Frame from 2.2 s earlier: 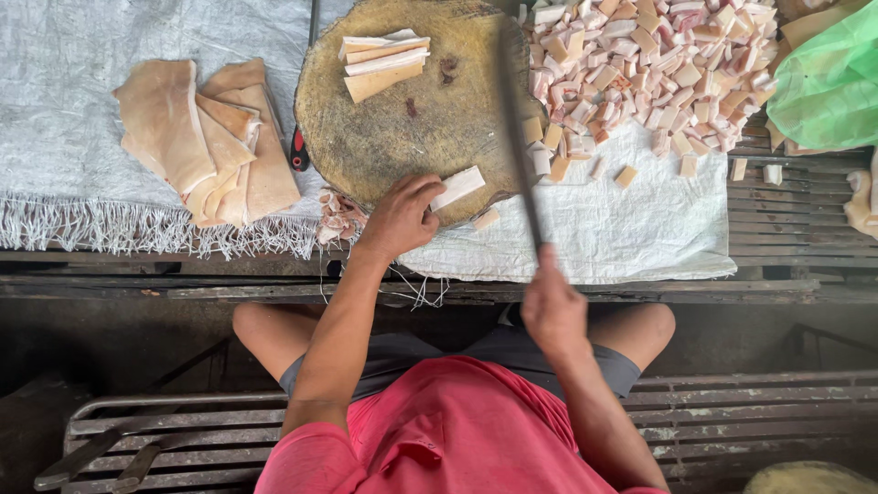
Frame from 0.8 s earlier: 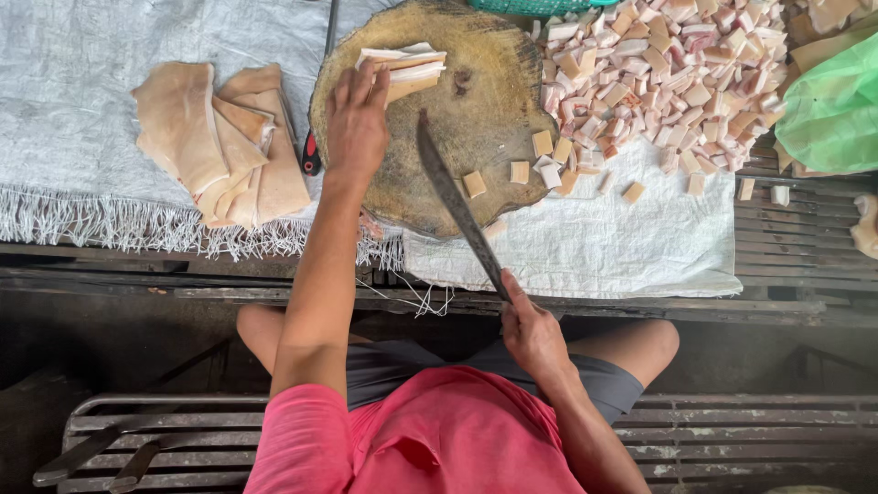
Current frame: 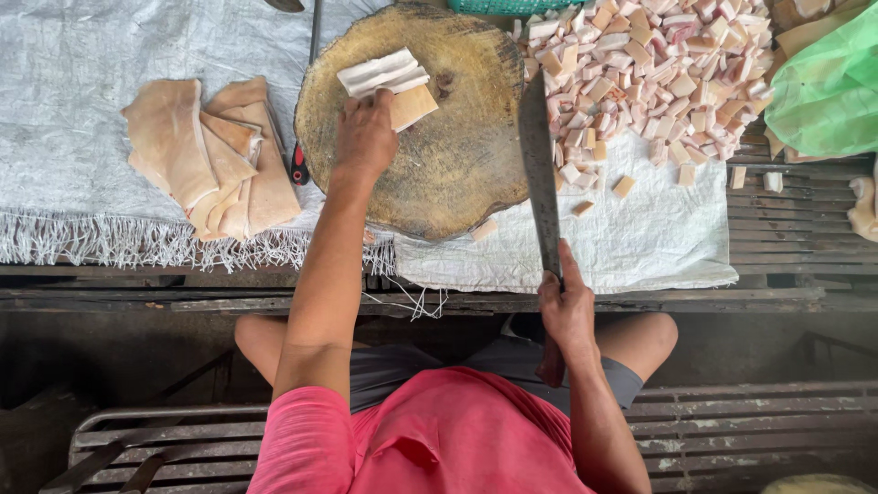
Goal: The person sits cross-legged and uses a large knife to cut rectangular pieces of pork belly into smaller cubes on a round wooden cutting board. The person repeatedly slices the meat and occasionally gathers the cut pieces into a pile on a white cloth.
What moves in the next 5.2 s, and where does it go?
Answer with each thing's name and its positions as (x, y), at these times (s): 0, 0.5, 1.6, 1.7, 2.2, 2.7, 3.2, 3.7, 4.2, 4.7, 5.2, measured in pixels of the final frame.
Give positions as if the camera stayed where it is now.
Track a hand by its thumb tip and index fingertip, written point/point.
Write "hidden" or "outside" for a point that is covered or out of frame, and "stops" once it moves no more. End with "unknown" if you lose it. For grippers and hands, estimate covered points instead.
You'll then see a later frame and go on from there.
large machete knife: (542, 199) (532, 191) (479, 198) (511, 173) (507, 174) (489, 185) (549, 191) (606, 155) (576, 152) (542, 148) (484, 180)
pork belly strip: (407, 108) (464, 182) (458, 194) (451, 193) (445, 202) (453, 193) hidden hidden hidden hidden hidden
pork belly strip: (402, 135) (402, 135) (402, 135) (402, 135) (402, 135) (410, 128) (430, 151) (465, 196) (462, 194) (454, 196) (455, 198)
left hand: (390, 128)/(387, 97) (455, 194)/(453, 172) (443, 212)/(435, 180) (442, 213)/(434, 181) (447, 215)/(435, 184) (408, 164)/(382, 126) (416, 185)/(413, 153) (443, 220)/(439, 182) (448, 216)/(441, 187) (451, 213)/(440, 191) (452, 220)/(434, 189)
right hand: (549, 276)/(563, 239) (539, 282)/(557, 242) (527, 287)/(526, 248) (544, 286)/(552, 247) (538, 299)/(549, 260) (525, 300)/(532, 257) (561, 276)/(574, 239) (579, 285)/(608, 256) (561, 287)/(587, 256) (541, 288)/(559, 255) (514, 295)/(519, 258)

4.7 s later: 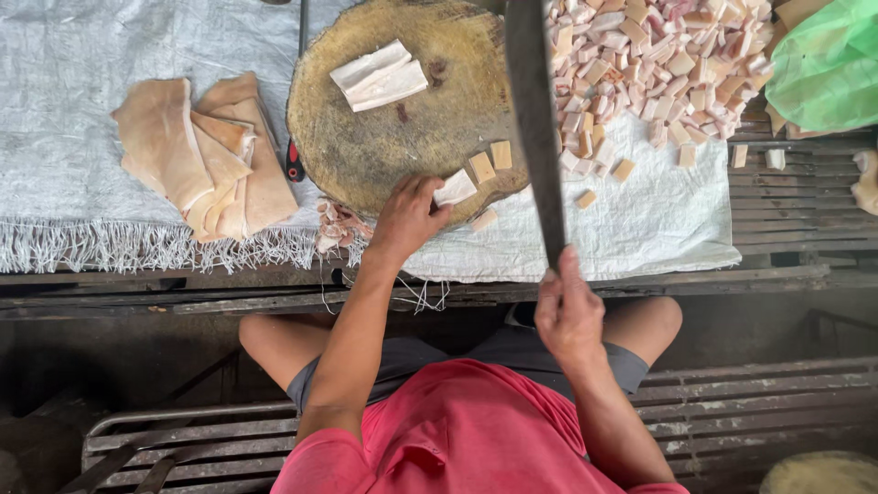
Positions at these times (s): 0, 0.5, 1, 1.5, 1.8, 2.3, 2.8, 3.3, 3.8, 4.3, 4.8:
large machete knife: (538, 137) (481, 172) (460, 199) (581, 166) (522, 173) (509, 175) (531, 142) (521, 146) (527, 137) (512, 137) (492, 143)
pork belly strip: (453, 189) (453, 191) (471, 175) hidden hidden hidden hidden hidden hidden hidden hidden
pork belly strip: (370, 63) (370, 63) (370, 63) (386, 63) (383, 62) (386, 57) (454, 180) (446, 187) (442, 186) (433, 189) (433, 189)
left hand: (450, 207)/(438, 185) (452, 214)/(432, 183) (371, 112)/(355, 77) (381, 118)/(370, 88) (370, 101)/(357, 75) (376, 99)/(369, 85) (441, 208)/(436, 186) (428, 219)/(427, 195) stops
right hand: (543, 278)/(560, 243) (516, 286)/(520, 249) (515, 296)/(514, 252) (581, 255)/(598, 219) (542, 266)/(553, 226) (529, 266)/(541, 226) (552, 271)/(569, 231) (554, 269)/(565, 231) (551, 274)/(565, 237) (536, 277)/(555, 241) (521, 284)/(529, 242)

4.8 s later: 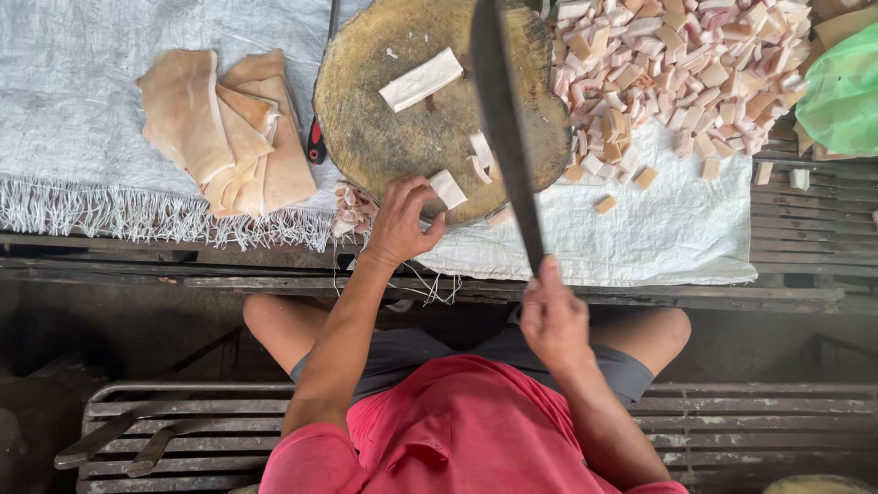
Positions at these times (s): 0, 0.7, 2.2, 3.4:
large machete knife: (508, 144) (466, 184) (521, 154) (480, 178)
pork belly strip: (421, 80) (421, 80) (462, 189) (443, 196)
left hand: (441, 216)/(431, 192) (390, 130)/(362, 97) (442, 212)/(436, 180) (440, 212)/(435, 193)
right hand: (527, 290)/(538, 248) (519, 278)/(517, 242) (535, 277)/(544, 241) (521, 282)/(530, 241)

